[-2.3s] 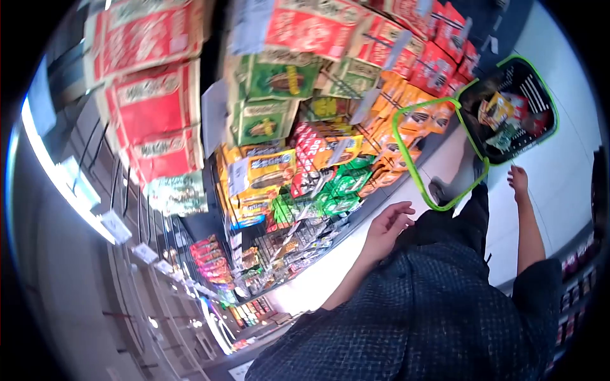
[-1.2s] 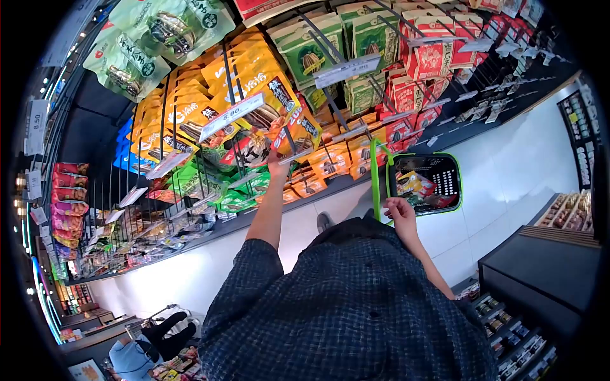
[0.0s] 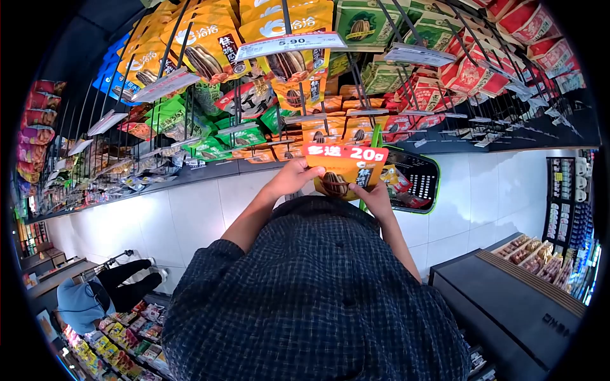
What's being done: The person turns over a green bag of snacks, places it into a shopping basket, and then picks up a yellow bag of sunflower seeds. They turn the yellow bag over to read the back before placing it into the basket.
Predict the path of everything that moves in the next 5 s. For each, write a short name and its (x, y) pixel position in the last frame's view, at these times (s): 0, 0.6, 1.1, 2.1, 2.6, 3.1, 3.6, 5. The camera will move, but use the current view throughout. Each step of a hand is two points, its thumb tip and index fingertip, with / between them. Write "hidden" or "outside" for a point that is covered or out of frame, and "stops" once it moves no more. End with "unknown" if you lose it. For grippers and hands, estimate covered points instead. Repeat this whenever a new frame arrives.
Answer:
yellow-orange bag of sunflower seeds: (343, 171) (351, 144) (336, 153) (284, 175) (328, 167) (328, 161) (329, 160) (328, 154)
left hand: (321, 170)/(324, 168) (325, 170)/(330, 170) (315, 175)/(321, 170) (290, 153)/(322, 156) (289, 165)/(312, 162) (304, 173)/(313, 165) (289, 158)/(311, 158) (305, 175)/(312, 167)
right hand: (353, 185)/(358, 172) (367, 176)/(364, 169) (349, 187)/(349, 179) (318, 219)/(309, 197) (345, 213)/(343, 194) (347, 208)/(344, 187) (370, 179)/(352, 173) (386, 176)/(373, 183)

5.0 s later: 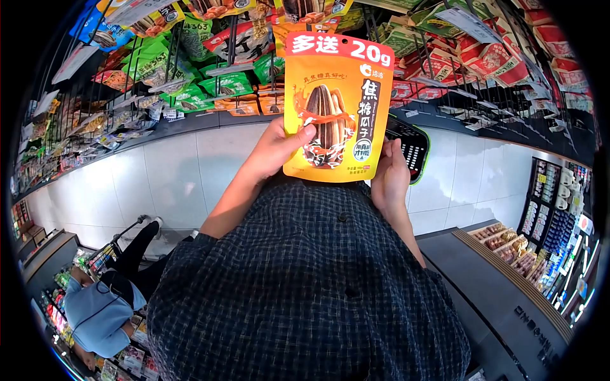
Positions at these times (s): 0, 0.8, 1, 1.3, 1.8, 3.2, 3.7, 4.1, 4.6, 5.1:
left hand: (313, 128)/(320, 119) (274, 100)/(307, 102) stops
right hand: (400, 141)/(386, 147) (379, 140)/(364, 132) stops

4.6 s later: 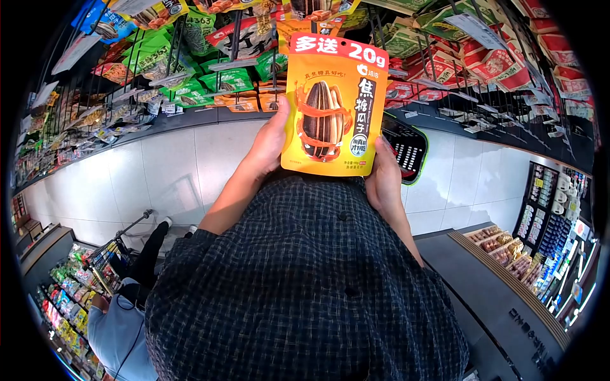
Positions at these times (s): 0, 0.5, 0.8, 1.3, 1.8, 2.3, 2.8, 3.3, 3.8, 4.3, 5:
yellow-orange bag of sunflower seeds: (334, 105) (333, 105) (333, 105) (357, 120) (369, 115) (321, 105) (323, 108) (324, 106) (324, 103) stops
left hand: (282, 96)/(311, 101) (282, 96)/(310, 99) (283, 96)/(312, 100) (336, 122)/(354, 108) (328, 116)/(336, 104) (287, 106)/(294, 101) (288, 111)/(297, 111) (290, 108)/(298, 106) (289, 104)/(297, 104) stops

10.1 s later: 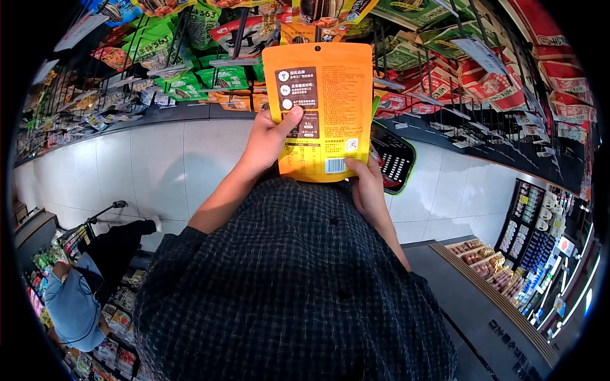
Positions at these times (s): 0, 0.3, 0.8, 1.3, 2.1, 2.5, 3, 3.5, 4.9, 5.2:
right hand: (349, 159)/(344, 147) (349, 159)/(344, 149) (348, 159)/(344, 150) (347, 159)/(343, 150) (347, 160)/(343, 150) (354, 153)/(344, 146) (351, 158)/(345, 148) (351, 160)/(344, 148) outside (463, 374)/outside

